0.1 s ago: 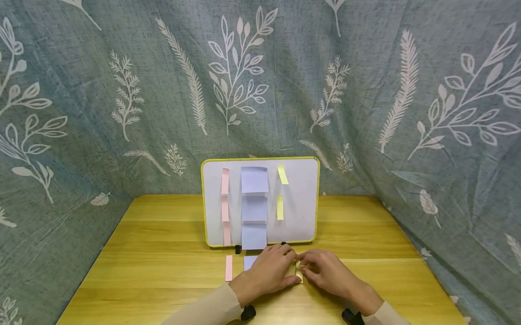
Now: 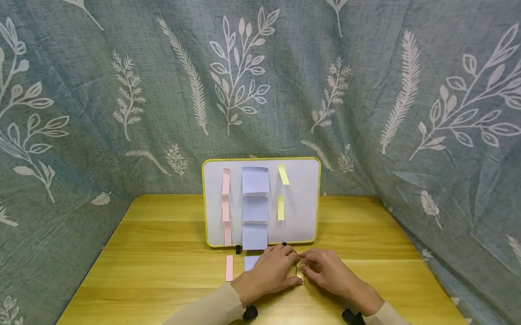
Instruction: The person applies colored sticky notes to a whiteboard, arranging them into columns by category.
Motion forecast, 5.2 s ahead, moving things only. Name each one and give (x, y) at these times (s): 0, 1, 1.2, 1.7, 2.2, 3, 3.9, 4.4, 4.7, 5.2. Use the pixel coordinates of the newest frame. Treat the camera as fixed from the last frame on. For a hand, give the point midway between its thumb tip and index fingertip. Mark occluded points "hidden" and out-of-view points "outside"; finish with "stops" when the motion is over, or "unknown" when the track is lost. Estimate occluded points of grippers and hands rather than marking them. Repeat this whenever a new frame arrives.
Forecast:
narrow yellow sticky note: (300, 270) (301, 264) (301, 263) (303, 258) (303, 251) (308, 233) (295, 234) (288, 235) (284, 233) (283, 234)
left hand: (305, 266) (304, 270) (304, 267) (306, 271) (306, 274) (305, 274) (299, 260) (285, 239) stops
right hand: (305, 264) (308, 251) (310, 250) (310, 248) (313, 240) (317, 235) (306, 240) (297, 243) (294, 241) (291, 239)

